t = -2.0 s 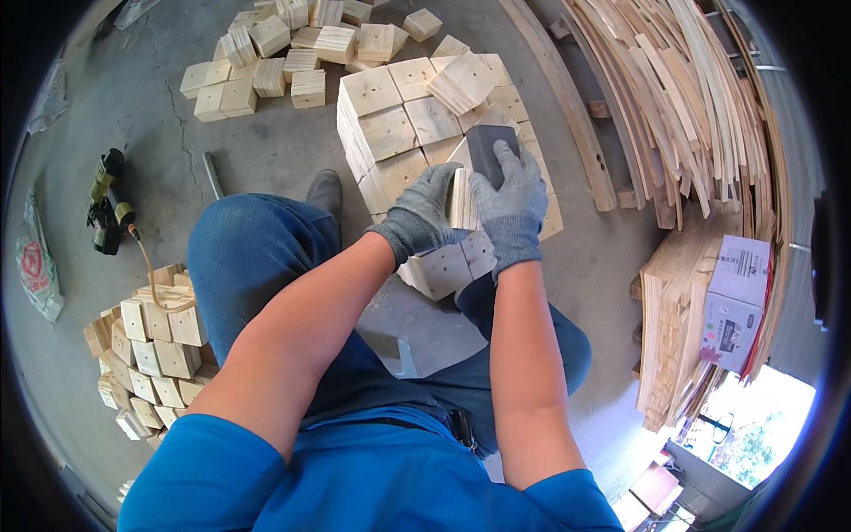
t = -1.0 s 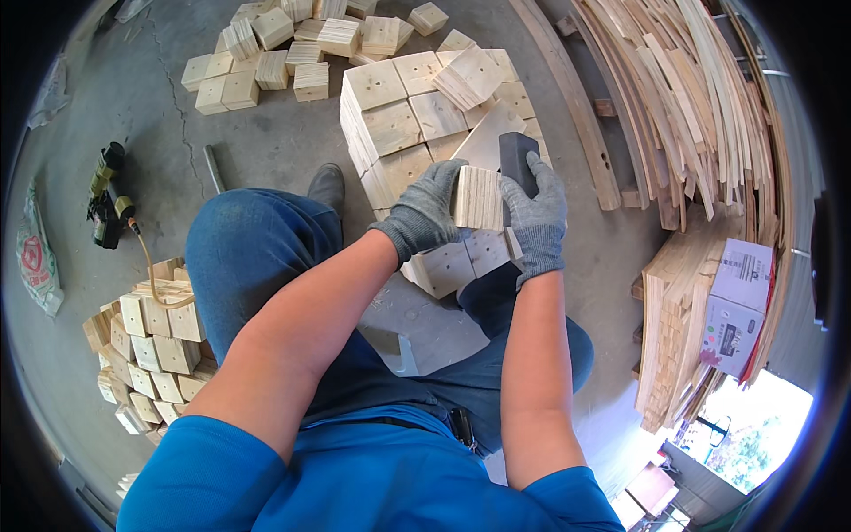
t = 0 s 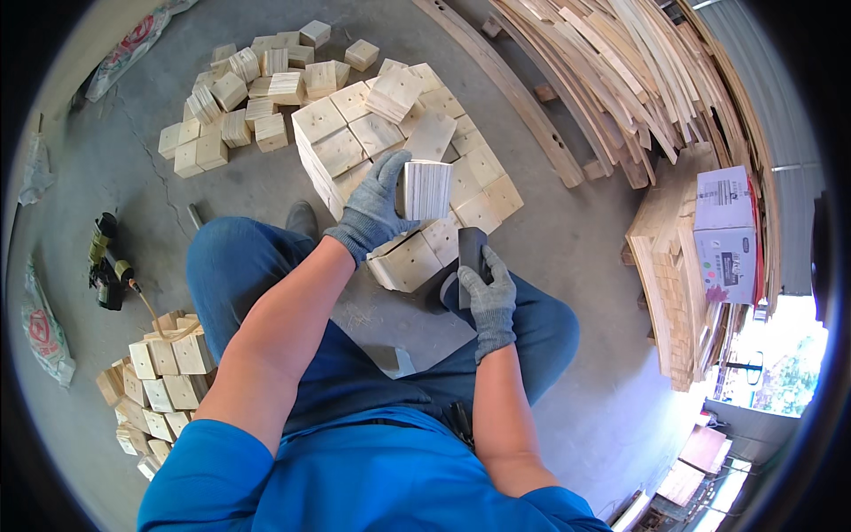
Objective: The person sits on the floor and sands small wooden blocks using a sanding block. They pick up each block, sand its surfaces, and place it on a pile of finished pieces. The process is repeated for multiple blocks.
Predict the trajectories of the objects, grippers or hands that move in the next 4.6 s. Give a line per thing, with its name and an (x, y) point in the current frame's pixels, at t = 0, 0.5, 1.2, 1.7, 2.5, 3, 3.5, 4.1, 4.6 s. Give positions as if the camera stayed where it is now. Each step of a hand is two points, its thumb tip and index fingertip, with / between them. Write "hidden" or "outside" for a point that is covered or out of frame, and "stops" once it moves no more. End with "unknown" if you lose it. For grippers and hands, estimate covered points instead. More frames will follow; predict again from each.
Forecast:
dark sanding block: (472, 259) (465, 253) (456, 247) (456, 250) (454, 227) (435, 158) (445, 224) (446, 154) (444, 214)
left hand: (418, 222)/(407, 155) (410, 216)/(389, 150) (414, 231)/(400, 181) (408, 222)/(395, 156) (424, 229)/(397, 165) (421, 221)/(400, 170) (427, 220)/(407, 169) stops
right hand: (460, 271)/(485, 249) (455, 265)/(478, 244) (445, 259)/(468, 240) (445, 262)/(467, 243) (436, 255)/(463, 219) (426, 182)/(442, 149) (429, 255)/(449, 213) (433, 176)/(452, 143) (429, 241)/(449, 204)

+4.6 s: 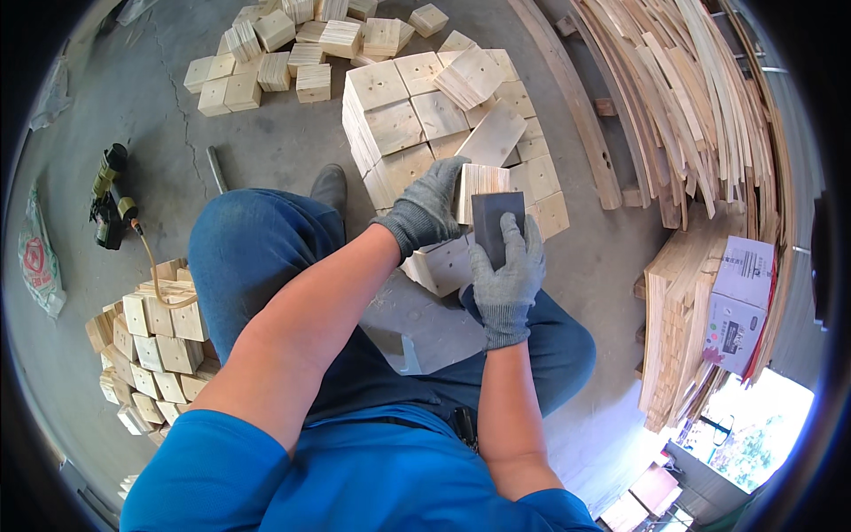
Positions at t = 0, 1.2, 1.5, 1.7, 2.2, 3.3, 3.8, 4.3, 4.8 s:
dark sanding block: (499, 226) (495, 164) (502, 168) (491, 220) (499, 158) (507, 151) (496, 239) (521, 161) (512, 238)
right hand: (475, 251)/(507, 217) (475, 188)/(504, 152) (481, 190)/(510, 156) (467, 246)/(500, 208) (480, 180)/(509, 147) (487, 172)/(516, 143) (469, 262)/(505, 230) (501, 180)/(530, 153) (485, 258)/(519, 231)

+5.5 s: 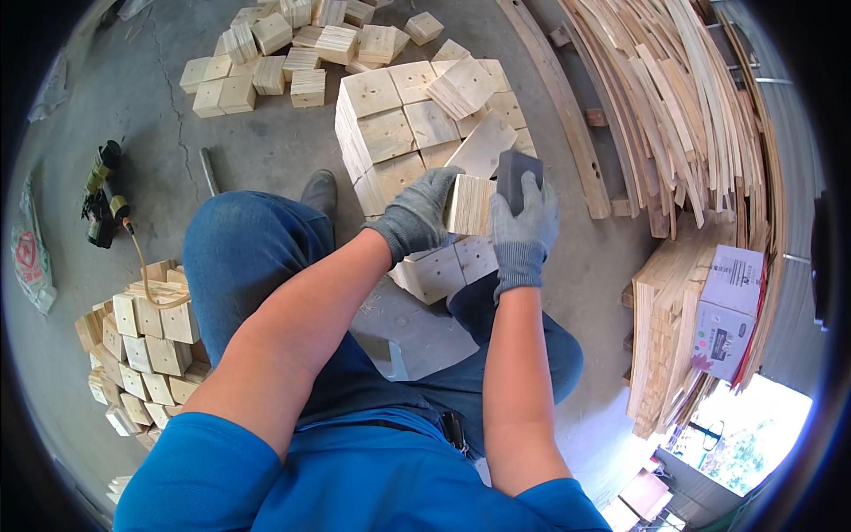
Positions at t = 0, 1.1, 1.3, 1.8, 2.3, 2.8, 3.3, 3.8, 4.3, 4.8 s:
dark sanding block: (519, 181) (518, 181) (525, 222) (502, 233) (486, 236) (495, 238) stops
layered wooden block: (471, 205) (471, 203) (473, 203) (484, 223) (467, 221) (456, 280) (434, 293) (434, 308) (492, 295) (569, 178)
left hand: (463, 226)/(459, 174) (464, 230)/(456, 173) (469, 231)/(460, 176) (459, 245)/(481, 182) (443, 249)/(456, 178) (423, 294)/(464, 241) (407, 321)/(446, 254) (415, 335)/(447, 279) (453, 319)/(485, 272) (459, 306)/(479, 274)
right hand: (497, 199)/(529, 174) (498, 199)/(530, 180) (508, 233)/(537, 220) (481, 244)/(509, 229) (487, 236)/(518, 229) (442, 297)/(478, 259) (417, 322)/(463, 271) (426, 339)/(464, 285) (480, 330)/(513, 271) (567, 191)/(591, 188)

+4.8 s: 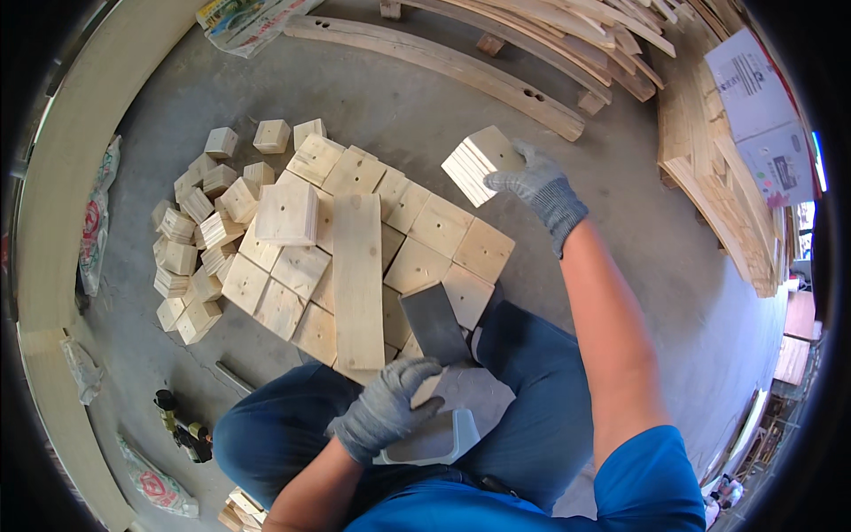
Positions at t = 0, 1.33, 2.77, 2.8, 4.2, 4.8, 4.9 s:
layered wooden block: (483, 165) (352, 134) (350, 149) (350, 149) (317, 156) stops
left hand: (438, 406)/(435, 370) (400, 342)/(396, 328) (394, 317)/(394, 304) (394, 317)/(394, 304) (431, 424)/(426, 410) (433, 468)/(424, 460) (438, 473)/(428, 465)
right hand: (486, 187)/(519, 145) (354, 164)/(364, 139) (340, 157)/(345, 142) (340, 157)/(344, 142) (580, 264)/(587, 228) (530, 321)/(541, 277) (538, 328)/(542, 283)

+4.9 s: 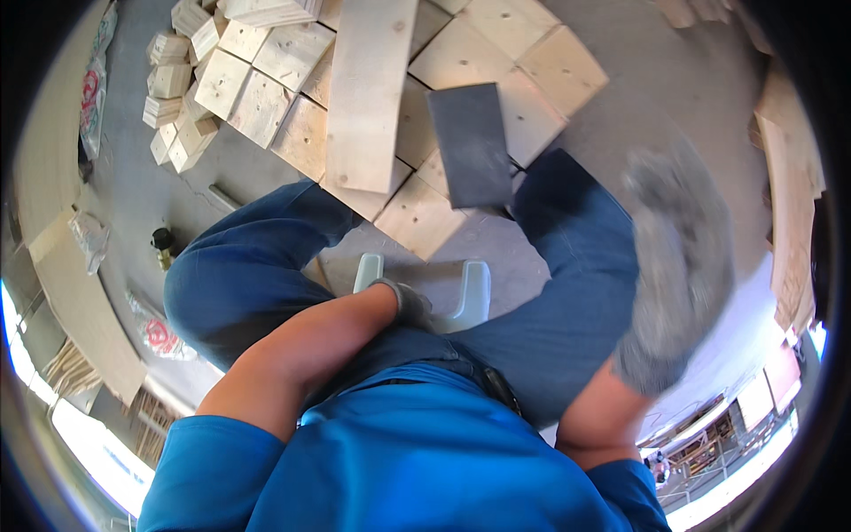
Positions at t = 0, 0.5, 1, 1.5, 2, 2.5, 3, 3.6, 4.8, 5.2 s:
layered wooden block: (221, 27) (221, 27) (221, 27) (221, 27) (221, 27) (221, 27) (221, 27) (228, 16) (232, 11) outside
pale blue plastic stool: (428, 303) (425, 283) (453, 270) (436, 270) (418, 270) (400, 270) stops
left hand: (430, 333)/(422, 319) (426, 312)/(413, 296) (428, 275)/(422, 245) (424, 274)/(424, 253) (459, 265)/(463, 243) (326, 179)/(326, 154) (206, 58)/(184, 9) (253, 34)/outside (246, 39)/outside (197, 31)/outside
right hand: (650, 210)/(671, 146) (639, 87)/(651, 42) (598, 114)/(623, 69) (572, 112)/(587, 77) (658, 95)/(667, 66) (635, 43)/(644, 21) (604, 82)/(621, 32) (612, 109)/(626, 61) (582, 86)/(593, 43) (569, 98)/(592, 30)

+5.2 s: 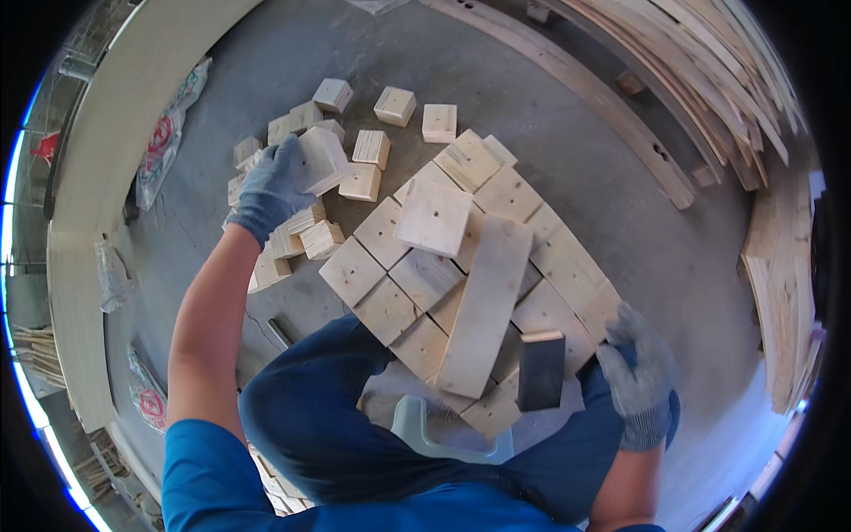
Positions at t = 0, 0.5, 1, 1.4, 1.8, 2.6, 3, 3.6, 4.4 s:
dark sanding block: (541, 371) (541, 371) (541, 371) (541, 371) (541, 371) (543, 369) (539, 353) (557, 349) (481, 309)
layered wooden block: (322, 157) (358, 259) (394, 273) stops
layered wooden block: hidden (338, 323) (365, 324) (363, 349) (456, 333) (460, 335) (462, 320) (487, 338) (486, 334)
left hand: (311, 195)/(295, 138) (364, 295)/(323, 247) (393, 311)/(342, 235) (370, 343)/(332, 282) (459, 338)/(416, 286) (453, 367)/(427, 307) (453, 360)/(425, 284) (488, 372)/(472, 305) (493, 364)/(471, 299)
right hand: (603, 354)/(624, 309) (599, 359)/(613, 318) (605, 352)/(617, 316) (602, 349)/(614, 309) (583, 347)/(598, 310) (533, 361)/(567, 305) (515, 369)/(568, 319) (535, 363)/(587, 321) (483, 323)/(504, 270)

